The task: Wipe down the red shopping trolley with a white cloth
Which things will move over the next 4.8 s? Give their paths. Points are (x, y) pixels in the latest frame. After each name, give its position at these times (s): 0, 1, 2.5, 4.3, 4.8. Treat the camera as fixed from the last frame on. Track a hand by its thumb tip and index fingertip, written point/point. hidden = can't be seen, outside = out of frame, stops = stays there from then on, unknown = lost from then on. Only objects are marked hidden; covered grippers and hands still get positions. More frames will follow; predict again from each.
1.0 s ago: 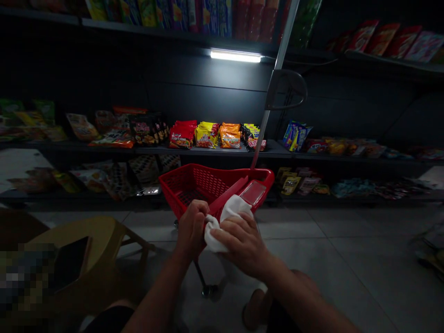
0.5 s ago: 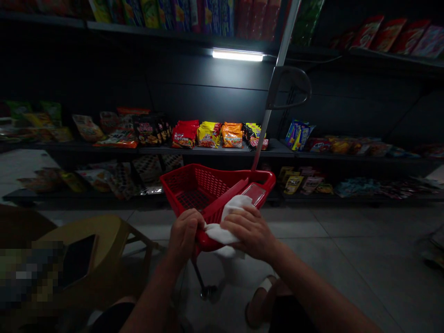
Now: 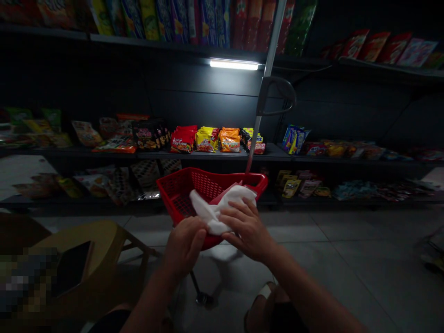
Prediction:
red shopping trolley: (208, 192) (188, 211) (207, 212) (212, 212) (213, 225)
white cloth: (221, 207) (208, 204) (246, 198) (255, 207) (260, 207)
left hand: (201, 225)/(203, 235) (158, 243)/(165, 259) (150, 230)/(148, 248) (171, 237)/(166, 244) (181, 227)/(174, 234)
right hand: (225, 230)/(220, 216) (216, 197)/(218, 197) (261, 208)/(255, 209) (261, 214)/(261, 221) (281, 210)/(266, 203)

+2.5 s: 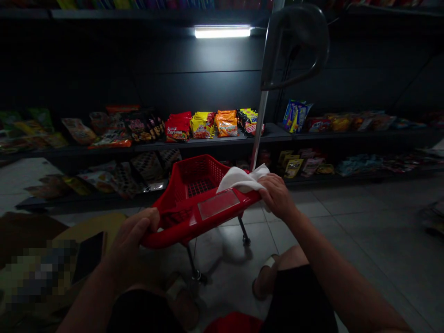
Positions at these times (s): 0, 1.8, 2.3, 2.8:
red shopping trolley: (205, 196) (211, 196) (212, 208) (212, 229)
white cloth: (243, 179) (252, 188) (258, 187) (274, 166)
left hand: (147, 218)/(150, 234) (170, 222)/(168, 229) (179, 212)/(175, 219) (193, 218)/(185, 221)
right hand: (259, 188)/(254, 189) (258, 193)/(260, 201) (279, 188)/(264, 183) (303, 151)/(288, 145)

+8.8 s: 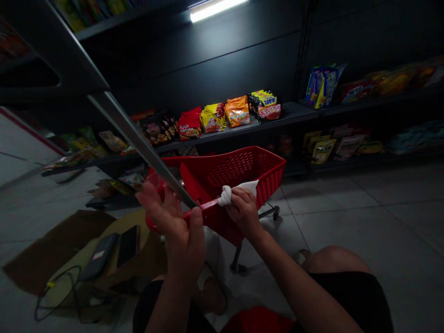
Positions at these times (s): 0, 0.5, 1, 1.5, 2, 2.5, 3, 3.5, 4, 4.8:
red shopping trolley: (222, 188) (217, 187) (218, 186) (218, 188) (216, 189) (214, 188) (212, 189) (210, 189) (210, 188) (213, 191)
white cloth: (236, 193) (213, 206) (211, 206) (215, 225) (216, 216) (227, 204) (238, 191) (271, 179) (225, 208) (210, 201)
left hand: (198, 204)/(147, 185) (195, 203)/(179, 181) (184, 207)/(191, 192) (182, 209)/(191, 193) (179, 206)/(187, 191) (181, 205)/(188, 191) (180, 205)/(188, 193) (175, 204)/(183, 200) (173, 203)/(181, 201) (168, 208)/(176, 206)
right hand: (222, 206)/(219, 198) (219, 212)/(216, 207) (219, 214)/(215, 209) (212, 232)/(208, 234) (209, 227)/(205, 228) (231, 208)/(228, 204) (239, 198)/(234, 192) (272, 181)/(269, 178) (227, 205)/(223, 200) (202, 210)/(196, 202)

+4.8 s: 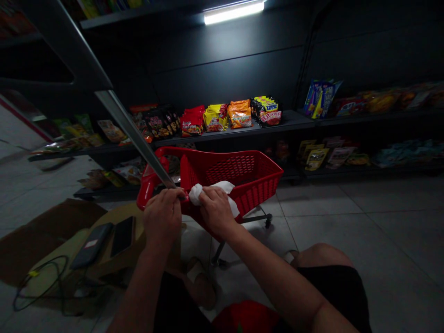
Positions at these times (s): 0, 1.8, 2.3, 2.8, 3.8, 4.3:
white cloth: (214, 194) (214, 228) (225, 233) (234, 238) (199, 218) (253, 208)
left hand: (177, 197)/(183, 195) (177, 200)/(182, 195) (180, 199)/(184, 194) (183, 206)/(180, 185) (205, 200)/(204, 199) (209, 196)/(205, 198)
right hand: (206, 203)/(200, 194) (211, 243)/(200, 244) unknown

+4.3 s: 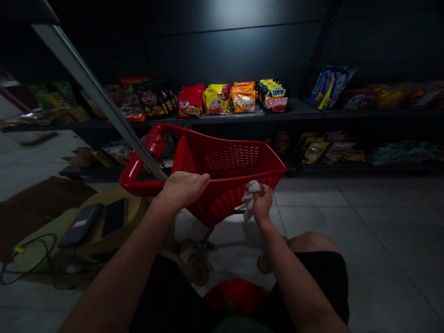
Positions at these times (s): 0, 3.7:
white cloth: (251, 196) (239, 224)
right hand: (250, 193)/(251, 187) (240, 208)/(239, 210)

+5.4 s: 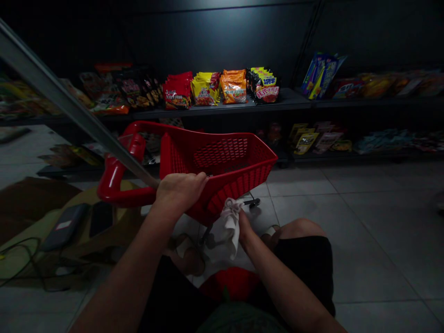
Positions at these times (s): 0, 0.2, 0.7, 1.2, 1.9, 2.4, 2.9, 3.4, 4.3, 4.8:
white cloth: (231, 220) (238, 218) (233, 215) (224, 218) (212, 222) (205, 235) (211, 193) (237, 171) (270, 169) (251, 182)
left hand: (204, 180)/(197, 184) (205, 181)/(198, 184) (204, 180)/(198, 184) (205, 180)/(199, 184) (205, 180)/(198, 183) (206, 180)/(198, 184) (207, 180)/(200, 184) (204, 182)/(199, 187) (184, 192)/(186, 194) unknown
right hand: (235, 202)/(232, 206) (241, 205)/(240, 202) (236, 198)/(235, 195) unknown

